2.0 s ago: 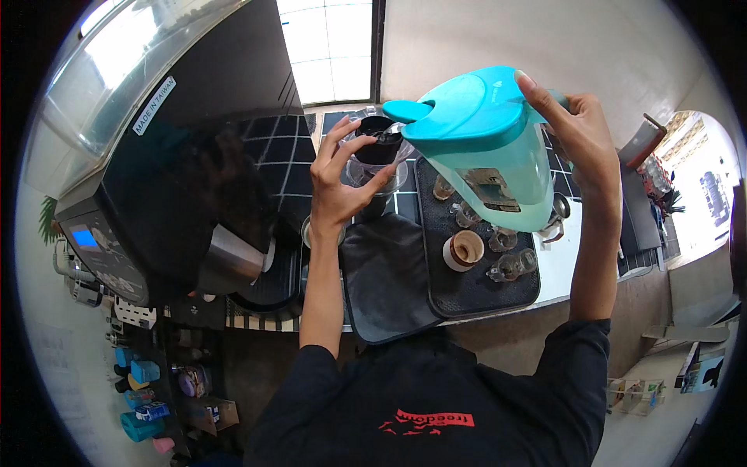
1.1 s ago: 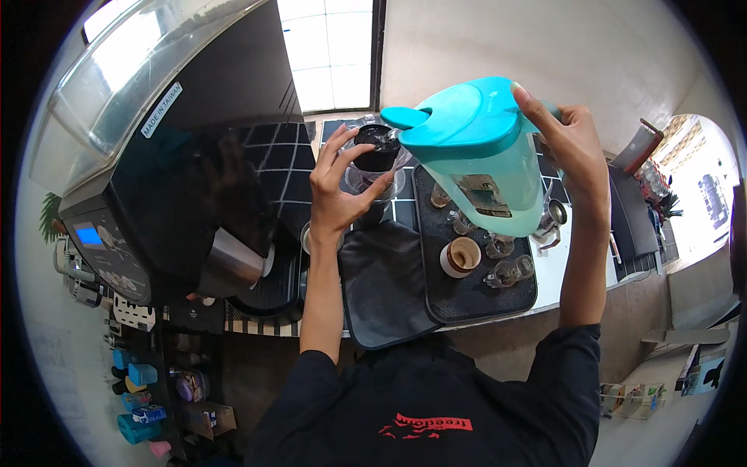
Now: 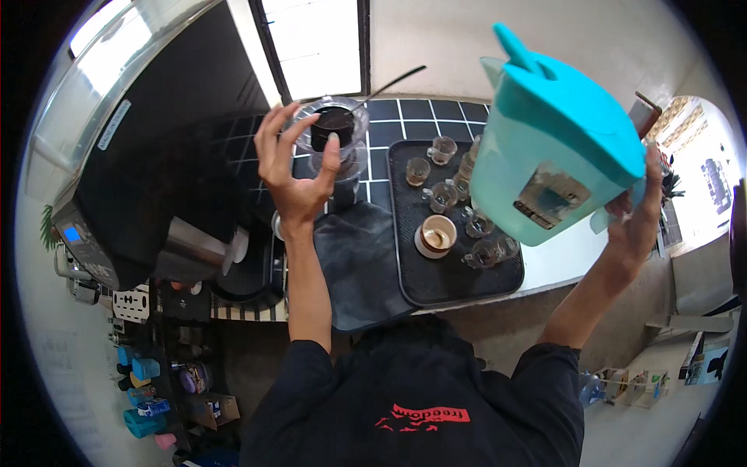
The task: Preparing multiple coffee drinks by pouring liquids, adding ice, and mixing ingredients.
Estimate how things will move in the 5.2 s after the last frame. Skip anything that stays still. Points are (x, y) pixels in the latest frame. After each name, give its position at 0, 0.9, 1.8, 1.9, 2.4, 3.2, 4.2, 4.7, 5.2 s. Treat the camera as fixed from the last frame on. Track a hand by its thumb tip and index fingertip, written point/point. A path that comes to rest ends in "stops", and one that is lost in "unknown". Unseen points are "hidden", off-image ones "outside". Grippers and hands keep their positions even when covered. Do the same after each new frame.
teal plastic pitcher: (554, 146) (597, 191) (590, 192) stops
left hand: (332, 141)/(317, 117) (430, 230)/(405, 199) (366, 373)/(343, 358) (352, 384)/(332, 372) outside outside outside outside (368, 367)/(366, 365)
right hand: (646, 164)/(628, 139) (631, 202)/(620, 206) (555, 195)/(553, 186) (523, 207)/(520, 194) (255, 454)/(249, 448) (259, 405)/(265, 406) (258, 408)/(264, 409) (330, 407)/(331, 410) (381, 351)/(385, 353)

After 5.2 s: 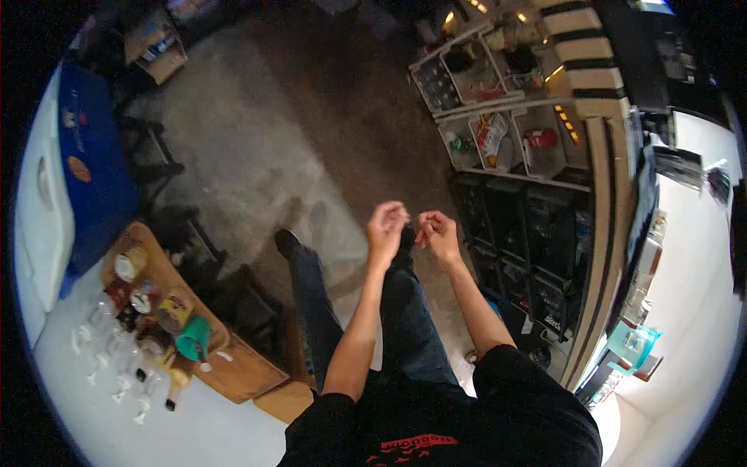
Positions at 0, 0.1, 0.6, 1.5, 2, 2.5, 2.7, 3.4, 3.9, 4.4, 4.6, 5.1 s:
tall clear drinking glass: hidden hidden hidden hidden hidden hidden hidden (500, 226) (376, 226) (66, 267) (43, 238) (60, 183)
metal ice scoop: (44, 183) (44, 183) (44, 183) (44, 183) (44, 183) (44, 183) (44, 183) (44, 183) (44, 183) (44, 183) (44, 183) (61, 182)
left hand: (401, 211)/(397, 206) (422, 226)/(422, 229) (454, 234)/(457, 231) (442, 230)/(441, 230) (440, 220)/(439, 218) (437, 222)/(436, 220) (436, 223)/(435, 221) (439, 232)/(438, 228) (386, 241)/(384, 211) (86, 266)/(60, 225) (55, 229)/(42, 209) (65, 161)/(60, 175)
right hand: (423, 216)/(419, 222) (436, 216)/(433, 223) (518, 224)/(517, 230) (500, 221)/(505, 208) (499, 190)/(505, 179) (498, 181)/(505, 174) (499, 177)/(506, 171) (486, 231)/(494, 231) (393, 252)/(373, 226) (151, 228)/(154, 218) (130, 162)/(141, 163) (74, 164)/(69, 160)

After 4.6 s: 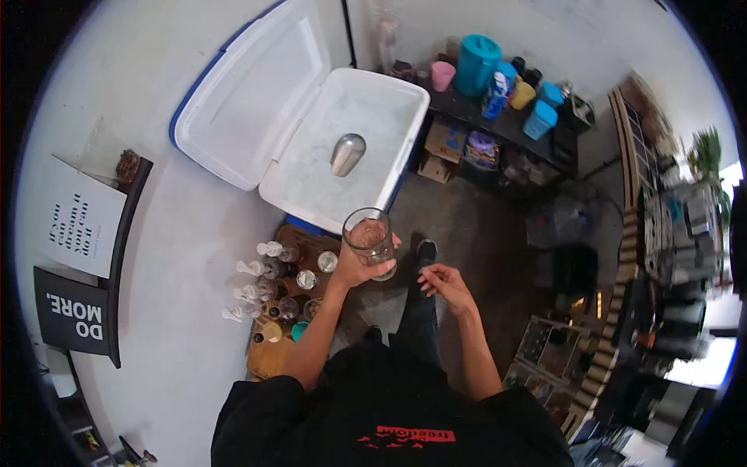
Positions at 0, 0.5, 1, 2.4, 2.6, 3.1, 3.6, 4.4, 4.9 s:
tall clear drinking glass: (370, 242) (375, 204) (343, 219) (345, 210) (342, 208) (339, 202) (333, 202) (330, 209) (334, 178)
metal ice scoop: (347, 154) (344, 160) (340, 148) (348, 124) (346, 82) (346, 128) (345, 145) (334, 162) (324, 119)
left hand: (392, 264)/(384, 232) (396, 211)/(375, 194) (365, 214)/(341, 207) (361, 194)/(341, 202) (357, 192)/(339, 200) (356, 188)/(335, 196) (351, 190)/(332, 198) (348, 196)/(330, 207) (350, 175)/(327, 178)
right hand: (422, 271)/(419, 271) (356, 164)/(353, 153) (356, 145)/(353, 127) (359, 119)/(346, 108) (356, 82)/(349, 76) (356, 123)/(348, 116) (355, 145)/(347, 136) (345, 155)/(347, 157) (334, 110)/(336, 110)

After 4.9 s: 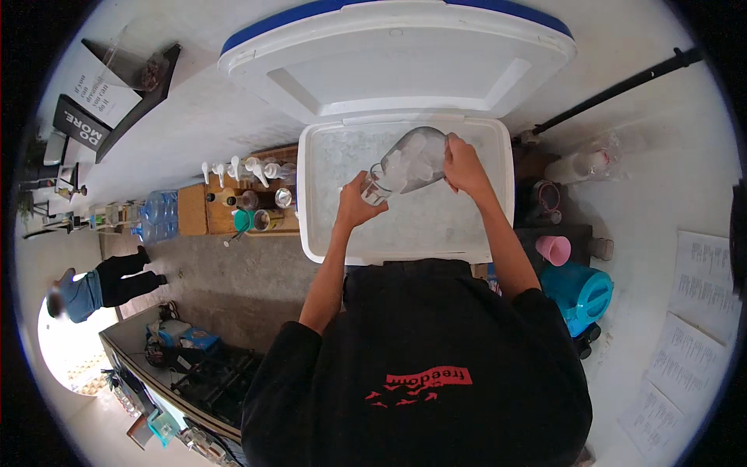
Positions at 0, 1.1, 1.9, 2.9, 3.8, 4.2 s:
blue cooler lid: (397, 61) (397, 61) (397, 61) (397, 61) (388, 190) (403, 212)
tall clear drinking glass: (376, 187) (343, 201) (381, 191) (349, 203) (342, 314) (345, 344)
metal ice scoop: (413, 160) (417, 176) (422, 165) (408, 178) (408, 178) hidden
left hand: (386, 202)/(374, 179) (363, 207)/(341, 193) (395, 203)/(381, 178) (377, 208)/(357, 194) (368, 316)/(346, 302) (371, 343)/(350, 335)
right hand: (446, 155)/(449, 156) (434, 179)/(434, 177) (455, 159)/(458, 159) (434, 116)/(446, 94) (396, 199)/(368, 155) (387, 244)/(373, 219)

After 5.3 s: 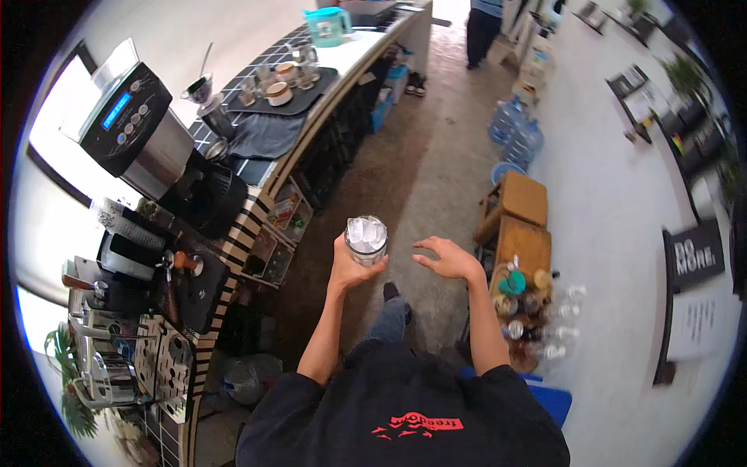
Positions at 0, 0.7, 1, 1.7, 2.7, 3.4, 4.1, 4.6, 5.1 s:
teal plastic pitcher: (327, 26) (327, 26) (327, 26) (326, 22) outside (370, 1) outside stops
tall clear drinking glass: (365, 241) (350, 105) (347, 76) (341, 60) (343, 51) stops
left hand: (387, 257)/(377, 236) (367, 112)/(355, 102) (363, 80)/(349, 73) (356, 59)/(340, 59) (357, 48)/(340, 50) stops
right hand: (416, 258)/(419, 244) (399, 86)/(399, 87) (361, 37)/(364, 34) (335, 21)/(338, 30) outside outside/(384, 3) outside/(385, 0) outside outside

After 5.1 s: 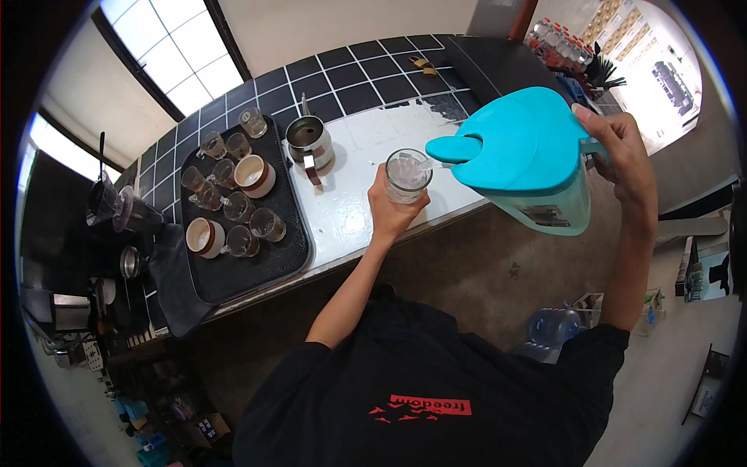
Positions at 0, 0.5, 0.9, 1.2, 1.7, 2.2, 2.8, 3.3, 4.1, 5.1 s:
teal plastic pitcher: (523, 159) (527, 153) (508, 162) (497, 168) (467, 119) (467, 121) (467, 121) (467, 121) hidden hidden
tall clear drinking glass: (407, 175) (408, 176) (408, 176) (407, 177) (395, 178) (440, 198) (587, 276) (637, 288) (678, 249) (694, 268)
left hand: (427, 192)/(406, 168) (427, 193)/(406, 168) (427, 191)/(407, 166) (427, 190)/(406, 167) (416, 192)/(396, 167) (454, 224)/(448, 187) (581, 300)/(590, 270) (630, 302)/(638, 286) (673, 257)/(677, 250) (689, 270)/(693, 268)
right hand: (579, 109)/(584, 152) (582, 99)/(589, 145) (571, 125)/(566, 159) (560, 156)/(544, 177) (518, 122)/(501, 138) (514, 185)/(523, 176) (572, 287)/(597, 266) (630, 286)/(647, 281) (676, 243)/(682, 245) (695, 261)/(698, 268)

